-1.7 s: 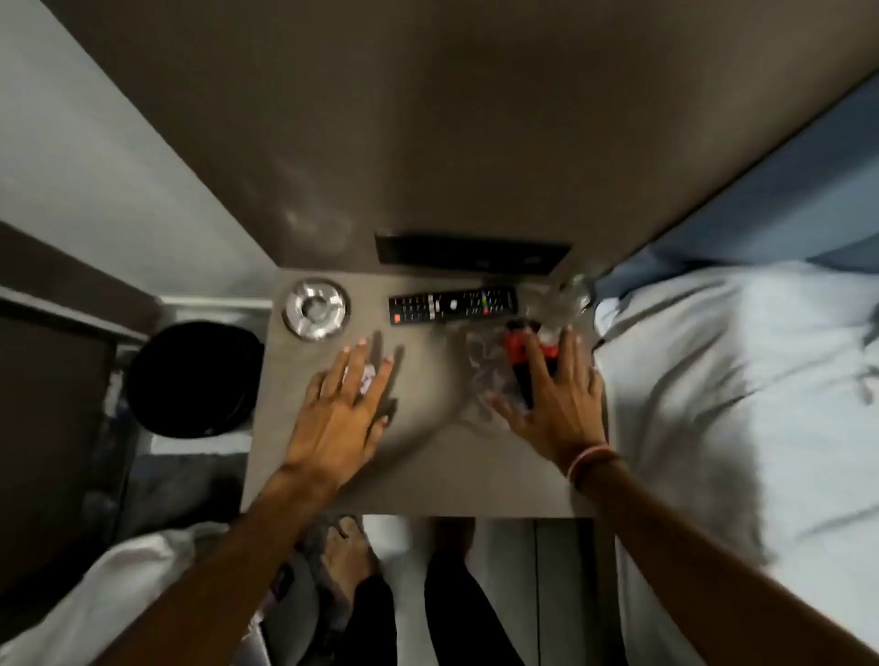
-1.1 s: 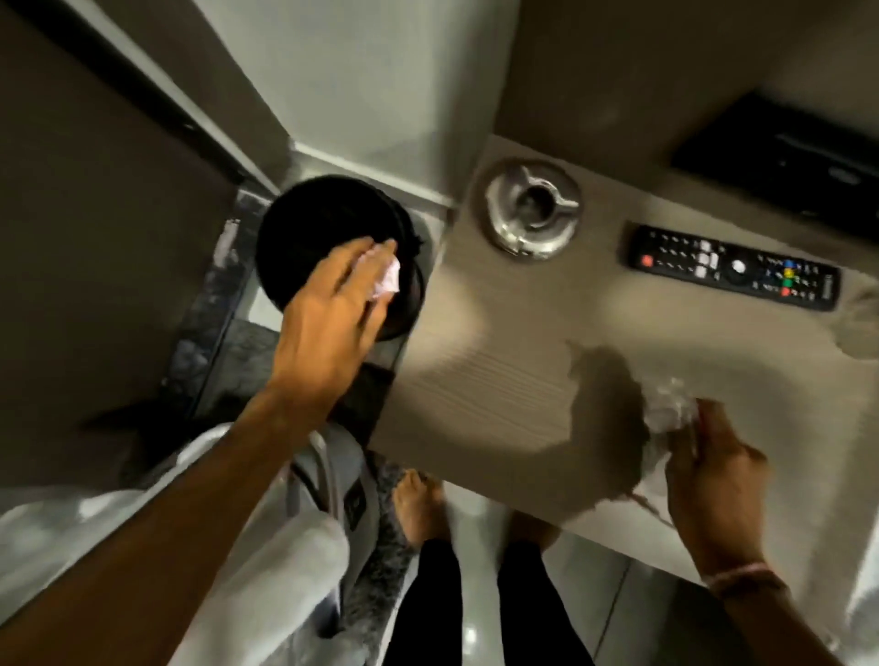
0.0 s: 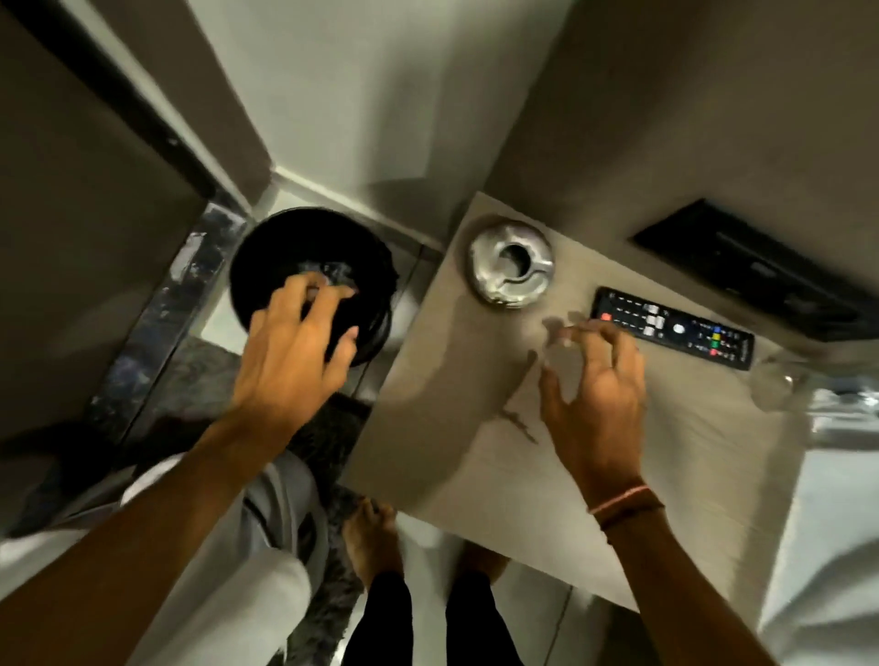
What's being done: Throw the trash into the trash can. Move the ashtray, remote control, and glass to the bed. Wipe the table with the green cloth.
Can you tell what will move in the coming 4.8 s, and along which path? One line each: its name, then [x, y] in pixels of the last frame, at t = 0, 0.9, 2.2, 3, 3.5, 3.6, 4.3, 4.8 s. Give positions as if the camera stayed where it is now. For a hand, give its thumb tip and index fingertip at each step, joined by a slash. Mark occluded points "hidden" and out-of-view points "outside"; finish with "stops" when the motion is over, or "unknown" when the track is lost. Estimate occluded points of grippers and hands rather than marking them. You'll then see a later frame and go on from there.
round steel ashtray: [511, 264] [498, 376] outside outside outside outside outside hidden
black remote control: [673, 328] [620, 434] outside outside outside outside outside hidden
clear drinking glass: [810, 389] [810, 389] [810, 389] outside outside outside outside hidden
left hand: [350, 337]/[342, 299] [519, 436]/[541, 350] outside outside outside outside outside outside
right hand: [546, 366]/[576, 330] [664, 461]/[660, 437] outside outside outside outside outside outside

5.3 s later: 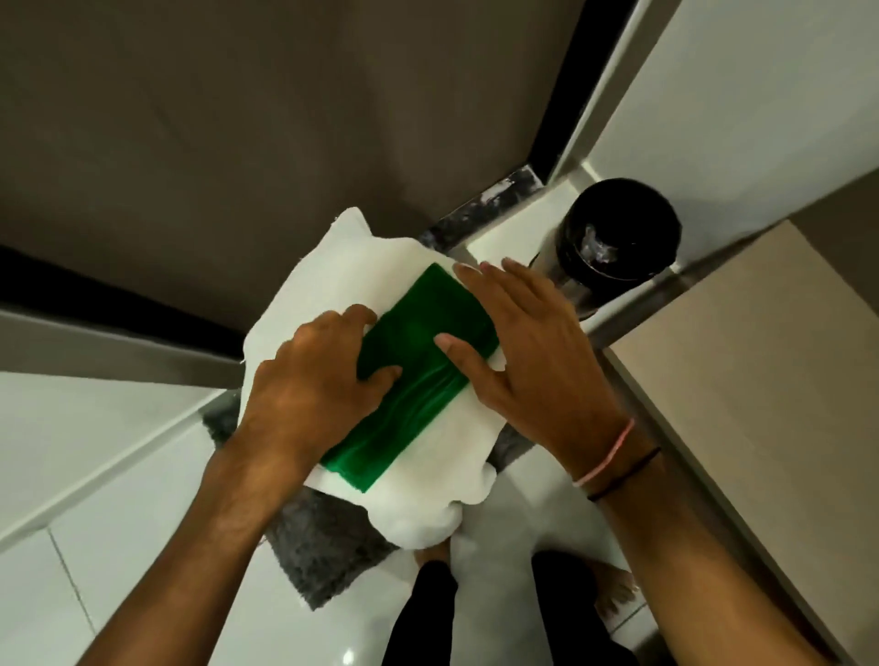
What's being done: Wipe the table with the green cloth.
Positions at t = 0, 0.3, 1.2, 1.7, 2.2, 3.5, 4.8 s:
green cloth: [409, 373] [473, 357] [861, 582] outside outside [766, 365] [721, 339]
left hand: [397, 367]/[376, 316] [454, 370]/[482, 352] [782, 553]/[823, 538] [856, 527]/[874, 488] outside [710, 360]/[717, 317] [665, 369]/[641, 360]
right hand: [440, 335]/[461, 265] [497, 363]/[504, 261] outside outside outside [735, 395]/[782, 397] [722, 354]/[711, 318]

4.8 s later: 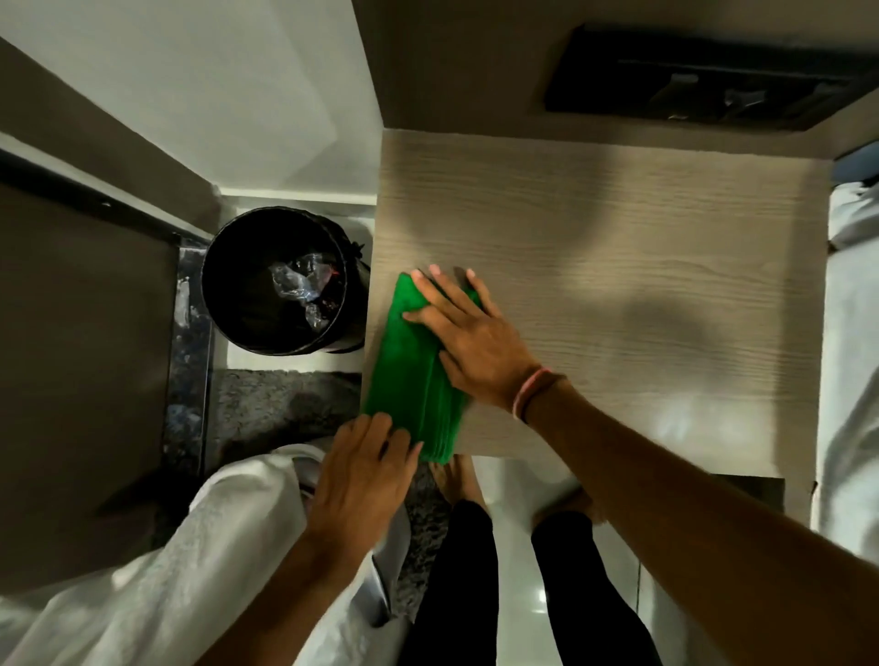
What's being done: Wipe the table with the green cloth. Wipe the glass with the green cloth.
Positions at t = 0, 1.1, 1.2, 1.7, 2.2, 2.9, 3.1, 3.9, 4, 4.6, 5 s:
clear drinking glass: hidden outside outside outside [838, 360] [624, 348] [659, 332] [791, 228] [796, 226] [761, 226] [722, 286]
green cloth: [419, 367] hidden hidden outside [475, 329] [439, 303] [509, 261] [824, 266] [819, 280] [859, 232] outside
left hand: [410, 435]/[388, 439] outside outside outside [448, 336]/[426, 279] [431, 329]/[435, 290] [459, 318]/[470, 244] [657, 332]/[741, 296] [657, 334]/[732, 307] [675, 322]/[755, 282] [647, 247]/[701, 202]
right hand: [449, 350]/[413, 314] outside outside outside [747, 317]/[666, 289] [607, 323]/[566, 309] [676, 295]/[590, 303] [751, 233]/[666, 231] [768, 219]/[664, 222] [715, 258]/[697, 243] [724, 236]/[648, 234]

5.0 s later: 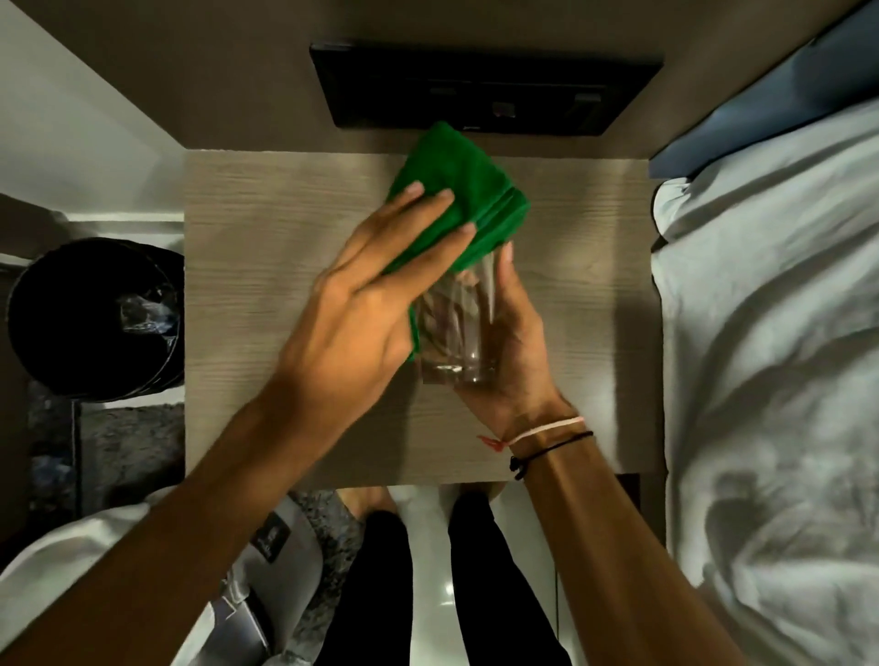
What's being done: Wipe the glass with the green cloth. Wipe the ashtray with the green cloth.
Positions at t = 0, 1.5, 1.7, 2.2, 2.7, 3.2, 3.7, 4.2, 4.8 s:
round steel ashtray: outside outside outside outside outside outside outside [643, 300] [347, 276]
clear drinking glass: [459, 313] [551, 253] [598, 242] [636, 186] [631, 199] [626, 182] stops
green cloth: [446, 220] [547, 323] [509, 276] [536, 249] [723, 232] outside hidden outside outside
left hand: [392, 277]/[441, 226] [469, 367]/[544, 343] [425, 334]/[493, 286] [436, 318]/[485, 264] [536, 298]/[595, 256] outside outside [636, 245]/[751, 151] [175, 304]/[217, 203]
right hand: [492, 254]/[432, 254] [587, 237]/[520, 239] [639, 208]/[564, 210] [649, 184]/[592, 176] [659, 215]/[605, 200] outside outside [747, 241]/[651, 190] [368, 224]/[322, 231]

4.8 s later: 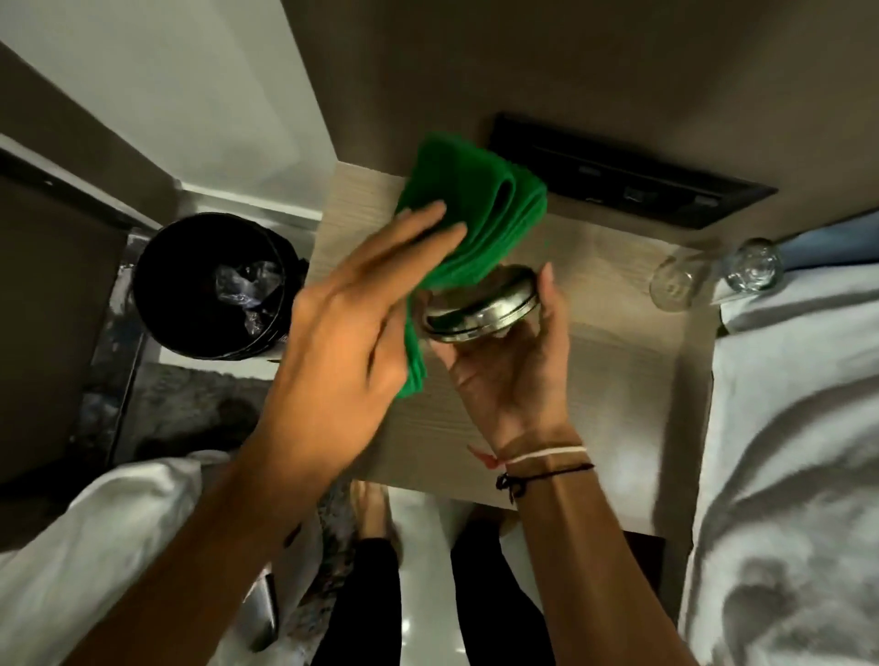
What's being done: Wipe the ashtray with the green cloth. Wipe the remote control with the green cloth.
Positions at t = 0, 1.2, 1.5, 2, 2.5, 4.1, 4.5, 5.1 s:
round steel ashtray: [478, 302] [423, 235] [372, 208] stops
black remote control: outside outside outside outside outside hidden hidden [536, 313]
green cloth: [457, 233] [345, 246] [317, 262] [457, 252] outside [722, 227] [671, 205] [594, 170]
left hand: [382, 299]/[444, 232] [291, 343]/[335, 248] [273, 350]/[308, 264] [370, 339]/[454, 254] outside [641, 239]/[716, 196] unknown
right hand: [533, 269]/[470, 261] [465, 218]/[428, 238] [415, 201]/[409, 229] [483, 259]/[547, 200] outside unknown

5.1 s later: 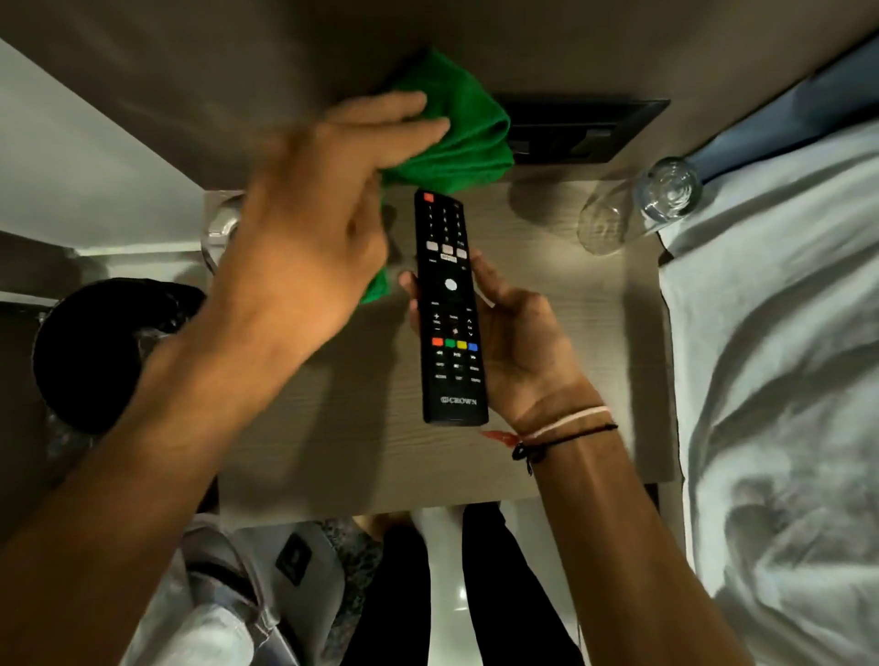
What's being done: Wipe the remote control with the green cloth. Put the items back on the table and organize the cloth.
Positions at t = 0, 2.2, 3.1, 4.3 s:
black remote control: [450, 305] [454, 225] stops
green cloth: [437, 144] [339, 290] outside outside
left hand: [350, 175]/[421, 102] [290, 352]/[330, 268] outside outside
right hand: [471, 269]/[429, 258] [470, 268]/[479, 263] outside outside

